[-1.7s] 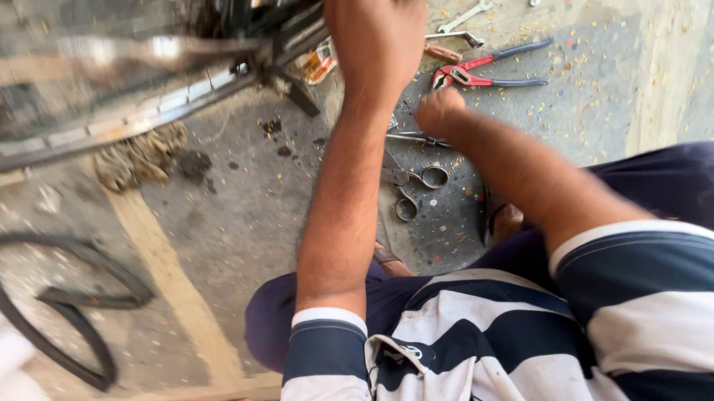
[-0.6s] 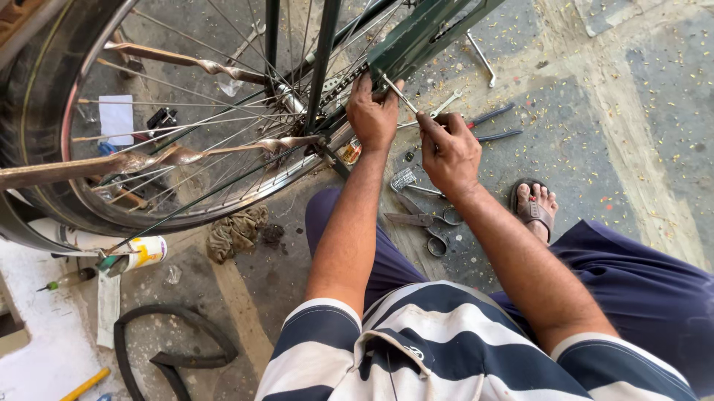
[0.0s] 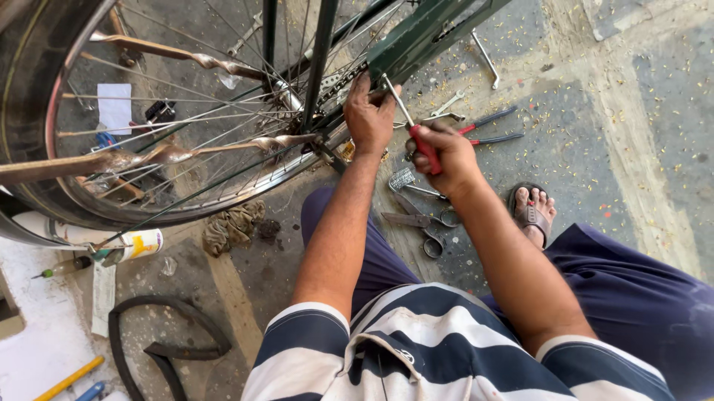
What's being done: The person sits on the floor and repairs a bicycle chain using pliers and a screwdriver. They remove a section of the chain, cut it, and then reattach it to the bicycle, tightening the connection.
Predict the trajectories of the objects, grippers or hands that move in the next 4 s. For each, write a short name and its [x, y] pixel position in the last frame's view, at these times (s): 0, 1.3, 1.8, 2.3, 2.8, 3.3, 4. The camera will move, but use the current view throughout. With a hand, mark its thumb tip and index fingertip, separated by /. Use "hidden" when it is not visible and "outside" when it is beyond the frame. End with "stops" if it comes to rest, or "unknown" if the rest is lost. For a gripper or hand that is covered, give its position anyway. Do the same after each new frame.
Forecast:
right hand: [422, 130]/[418, 122] [424, 127]/[432, 117] [419, 130]/[426, 123] [417, 132]/[420, 128] [424, 126]/[433, 119] [418, 131]/[427, 124] [426, 127]/[434, 119]

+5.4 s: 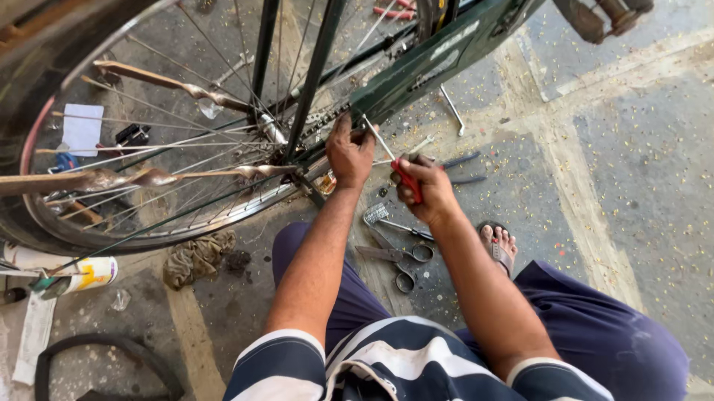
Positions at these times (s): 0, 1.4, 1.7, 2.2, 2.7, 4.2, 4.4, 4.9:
red-handled screwdriver: [396, 164] [395, 162] [397, 160] [393, 162] [397, 162] [415, 167] [413, 172] [400, 175]
left hand: [375, 126]/[359, 112] [374, 124]/[357, 108] [374, 129]/[357, 112] [375, 127]/[357, 112] [373, 127]/[358, 109] [375, 157]/[342, 152] [375, 142]/[344, 136] [381, 132]/[346, 123]
right hand: [395, 166]/[397, 165] [396, 164]/[404, 160] [399, 168]/[403, 161] [398, 165]/[401, 162] [395, 168]/[401, 162] [413, 168]/[417, 163] [413, 177]/[415, 168] [405, 182]/[403, 167]

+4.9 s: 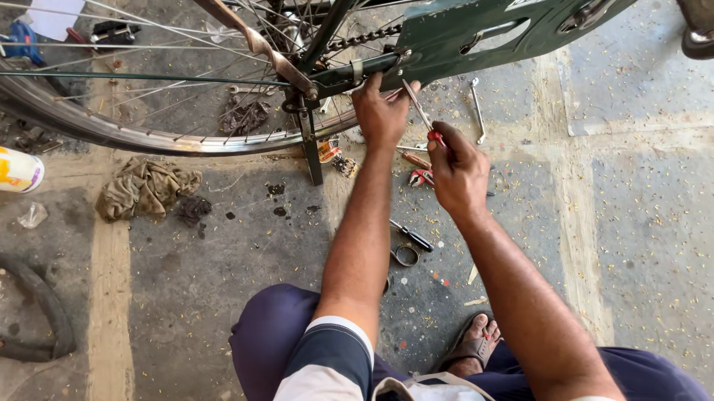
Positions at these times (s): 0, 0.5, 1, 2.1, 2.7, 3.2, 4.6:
red-handled screwdriver: [432, 133] [423, 118] [427, 121] [423, 125] [422, 121] [427, 121] [420, 122]
left hand: [414, 90]/[377, 70] [417, 89]/[385, 72] [413, 86]/[386, 75] [410, 90]/[386, 77] [408, 96]/[383, 75] [406, 90]/[382, 76] [413, 87]/[391, 80]
right hand: [435, 142]/[439, 124] [425, 140]/[422, 118] [425, 127]/[430, 117] [427, 128]/[423, 121] [422, 127]/[423, 120] [429, 127]/[432, 115] [422, 131]/[427, 116]

